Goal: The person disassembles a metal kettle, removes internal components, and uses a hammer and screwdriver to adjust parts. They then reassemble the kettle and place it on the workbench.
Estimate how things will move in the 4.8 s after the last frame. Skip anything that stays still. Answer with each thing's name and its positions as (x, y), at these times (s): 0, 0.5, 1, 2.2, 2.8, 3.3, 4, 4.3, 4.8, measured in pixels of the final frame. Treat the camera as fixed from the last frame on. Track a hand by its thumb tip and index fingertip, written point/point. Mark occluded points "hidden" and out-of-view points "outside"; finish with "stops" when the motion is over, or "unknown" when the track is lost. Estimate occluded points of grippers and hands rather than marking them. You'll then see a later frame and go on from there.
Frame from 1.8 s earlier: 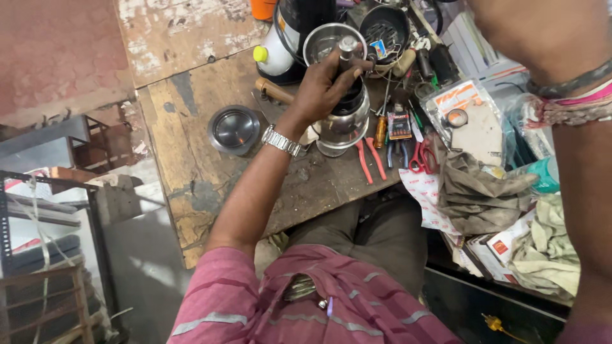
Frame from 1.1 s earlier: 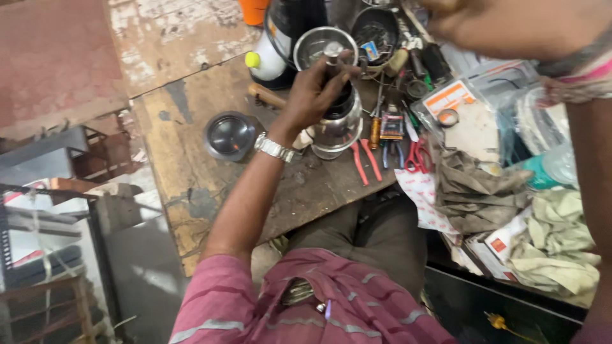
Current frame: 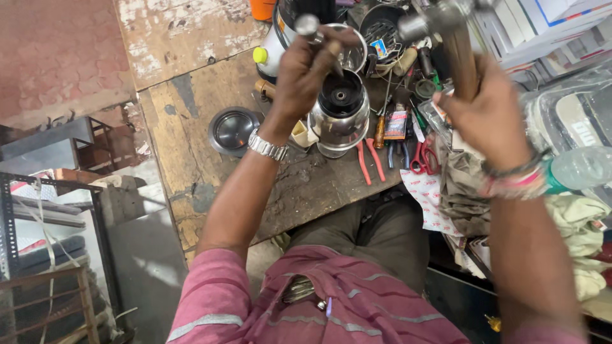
steel mixer jar with cream handle: (339, 117) (339, 117) (339, 117) (339, 109) (304, 79) (277, 106) (271, 119) (291, 156) (295, 185)
ball-peen hammer with wooden handle: (455, 43) (356, 194) (347, 198) (353, 176) (344, 195) (338, 192) (342, 189) (359, 185) (359, 185)
steel punch rod: (320, 44) (328, 109) (304, 86) (324, 80) (226, 56) hidden hidden hidden (245, 154)
left hand: (338, 49)/(345, 42) (349, 119)/(318, 53) (328, 105)/(305, 55) (348, 105)/(327, 53) (259, 59)/(257, 51) (234, 111)/(251, 107) (238, 126)/(253, 118) (256, 157)/(274, 154) (258, 155)/(257, 159)
right hand: (435, 95)/(461, 60) (349, 215)/(349, 208) (340, 215)/(340, 210) (362, 188)/(346, 187) (338, 208)/(340, 210) (335, 207)/(339, 204) (348, 205)/(357, 198) (332, 202)/(332, 176) (318, 212)/(306, 204)

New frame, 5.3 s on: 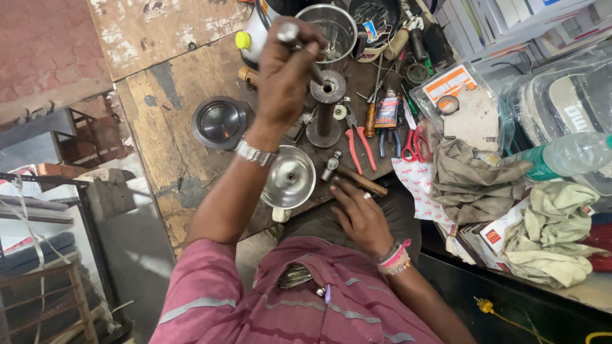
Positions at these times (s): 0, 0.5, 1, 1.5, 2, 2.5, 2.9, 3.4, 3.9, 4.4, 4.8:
steel punch rod: (303, 54) (314, 93) (323, 54) (324, 47) (335, 43) (289, 60) (333, 83) (325, 72) (326, 70) (326, 75) (330, 80)
left hand: (313, 48)/(307, 39) (327, 93)/(321, 84) (334, 51)/(324, 37) (338, 27)/(327, 24) (353, 28)/(340, 17) (288, 31)/(284, 27) (337, 91)/(325, 87) (325, 88)/(313, 82) stops
right hand: (333, 209)/(332, 186) (327, 228)/(321, 212) (332, 230)/(323, 218) (338, 234)/(326, 222) (334, 233)/(326, 223) (336, 238)/(328, 228) stops

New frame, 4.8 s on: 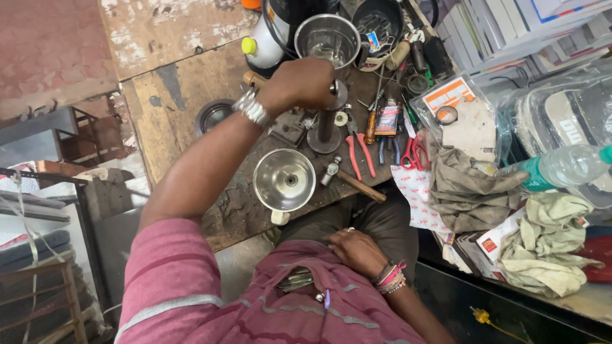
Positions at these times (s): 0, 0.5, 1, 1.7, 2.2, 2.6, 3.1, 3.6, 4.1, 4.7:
steel punch rod: (333, 88) (282, 85) (327, 99) (373, 89) (354, 88) (359, 89) (343, 70) (399, 113) (392, 200) (422, 199)
flanged hollow metal stand: (327, 118) (327, 118) (327, 118) (327, 112) (325, 114) (325, 112) (324, 113) (328, 113) (327, 107) (353, 118)
left hand: (324, 97)/(316, 91) (302, 90)/(301, 91) (344, 110)/(333, 91) (340, 116)/(305, 53) (338, 115)/(321, 70) (337, 113)/(321, 72) (334, 114)/(323, 74) (348, 122)/(326, 95) (342, 108)/(328, 107) (340, 82)/(350, 97)
right hand: (332, 247)/(326, 238) (356, 176)/(357, 167) (340, 167)/(346, 148) (362, 79)/(359, 80) (350, 79)/(347, 84) (358, 75)/(354, 84) (319, 69)/(329, 74) (400, 106)/(399, 107) (401, 208)/(396, 199) (436, 208)/(423, 198)

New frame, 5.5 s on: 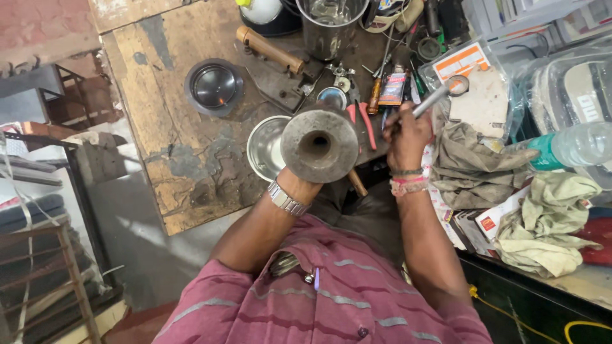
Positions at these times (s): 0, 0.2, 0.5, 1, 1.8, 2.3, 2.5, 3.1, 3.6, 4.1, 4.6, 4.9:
steel punch rod: (429, 101) (365, 108) (368, 108) (399, 130) (376, 178) (346, 188) (344, 190) (345, 195) stops
flanged hollow metal stand: (321, 139) (325, 143) (328, 147) (334, 112) (323, 96) (324, 102) stops
left hand: (308, 113)/(331, 115) (311, 116)/(335, 115) (318, 118)/(341, 117) (338, 88)/(345, 99) (343, 101)/(339, 73) (307, 101)/(307, 68) (325, 116)/(319, 84) (326, 92)/(314, 86) (312, 87)/(322, 88) (317, 95)/(316, 84) (314, 80)/(316, 85) (303, 105)/(331, 85)
right hand: (390, 113)/(388, 116) (361, 123)/(366, 115) (370, 115)/(364, 113) (384, 148)/(383, 138) (365, 195)/(363, 186) (340, 207)/(338, 197) (338, 211)/(336, 201) (340, 214)/(336, 205) stops

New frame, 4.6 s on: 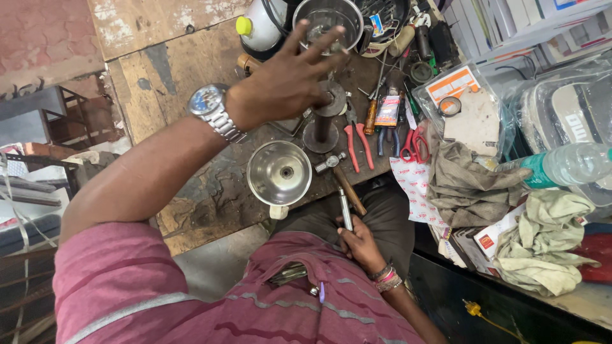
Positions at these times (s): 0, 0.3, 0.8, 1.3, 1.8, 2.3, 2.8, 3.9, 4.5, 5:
steel mixer jar with cream handle: (279, 174) (279, 174) (279, 174) (279, 174) (279, 174) (279, 174) (279, 174) (279, 174) (279, 174) (269, 142)
small metal bushing: hidden hidden hidden hidden (327, 102) (324, 102) (322, 101) (241, 126) (243, 149) (243, 149)
left hand: (315, 100)/(316, 104) (304, 123)/(330, 104) (325, 119)/(325, 110) (319, 115)/(328, 105) (313, 105)/(328, 103) (329, 108)/(328, 104) (335, 87)/(330, 80) (234, 121)/(242, 121) (248, 191)/(250, 143) (251, 162)/(254, 158)

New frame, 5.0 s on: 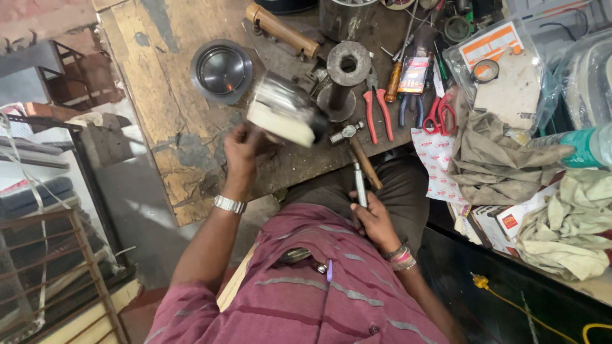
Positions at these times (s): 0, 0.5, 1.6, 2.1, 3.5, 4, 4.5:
steel mixer jar with cream handle: (285, 111) (278, 110) (296, 122) (308, 123) (270, 117) (270, 127) (294, 137)
steel punch rod: (360, 186) (355, 171) (349, 166) (353, 171) (346, 184) (351, 157) (356, 161)
left hand: (263, 131)/(266, 127) (239, 119)/(266, 121) (295, 155)/(270, 144) (306, 160)/(281, 142) (247, 131)/(267, 131) (243, 135)/(282, 144) (286, 170)/(274, 162)
right hand: (353, 206)/(352, 197) (349, 192)/(350, 178) (340, 187)/(340, 178) (344, 188)/(344, 178) (324, 175)/(328, 163) (335, 176)/(338, 168) (337, 175)/(339, 168)

